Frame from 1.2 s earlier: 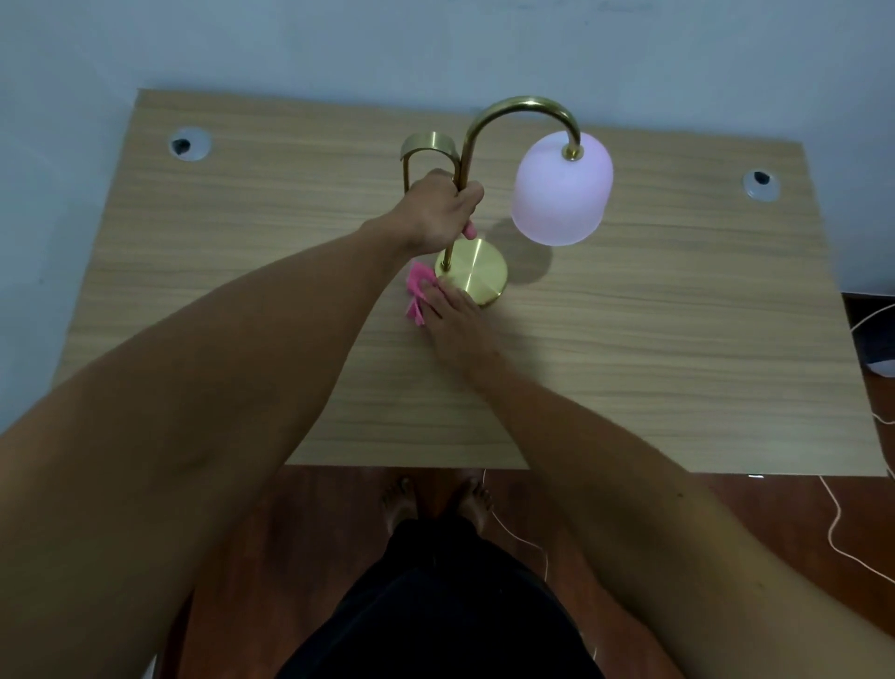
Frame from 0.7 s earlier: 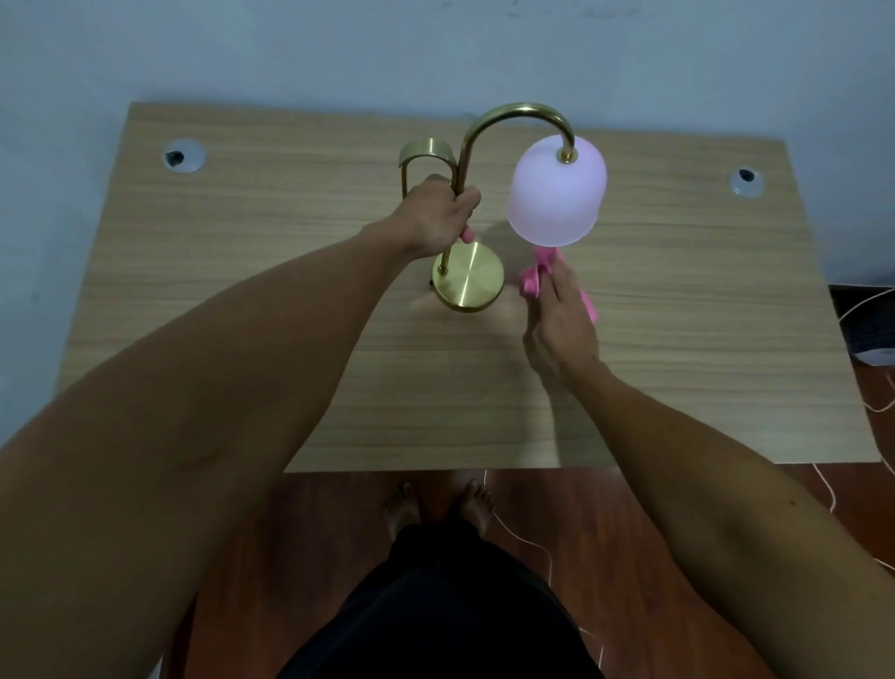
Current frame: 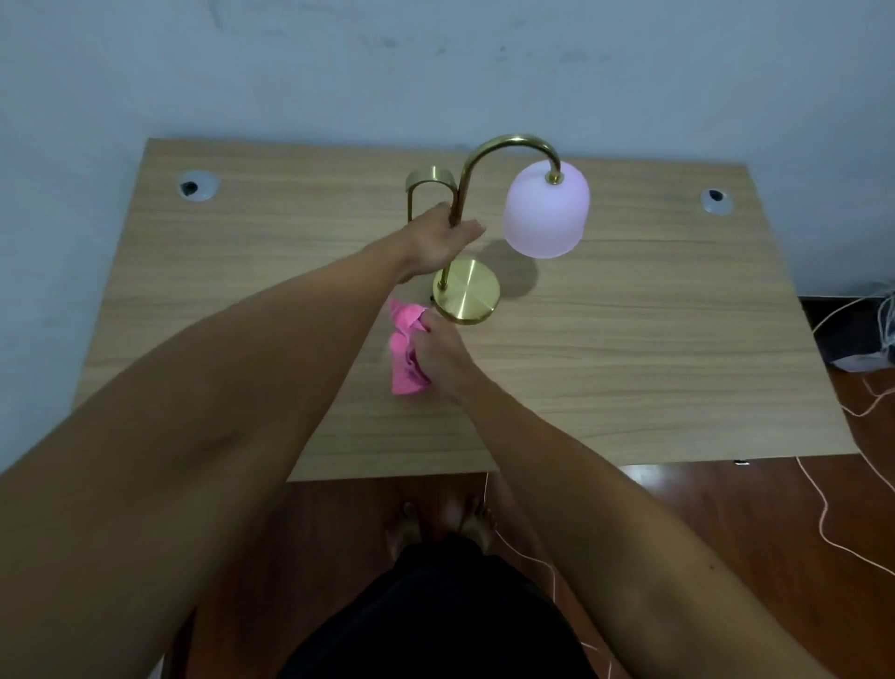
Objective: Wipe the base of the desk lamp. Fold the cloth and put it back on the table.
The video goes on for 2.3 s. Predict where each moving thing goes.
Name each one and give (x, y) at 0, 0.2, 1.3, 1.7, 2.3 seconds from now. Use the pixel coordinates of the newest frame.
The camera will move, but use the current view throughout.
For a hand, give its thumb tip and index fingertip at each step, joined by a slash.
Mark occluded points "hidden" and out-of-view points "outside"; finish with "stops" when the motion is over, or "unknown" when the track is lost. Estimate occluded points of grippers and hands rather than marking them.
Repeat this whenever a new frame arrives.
pink cloth: (408, 349) (451, 352) (686, 369) (704, 379) (696, 387)
left hand: (484, 222)/(469, 242) (452, 253)/(432, 284) (666, 347)/(654, 342) (680, 360)/(662, 360) (637, 373)/(622, 377)
right hand: (413, 329)/(398, 332) (460, 337)/(450, 333) (719, 346)/(712, 351) (734, 363)/(742, 360) (735, 366)/(721, 356)

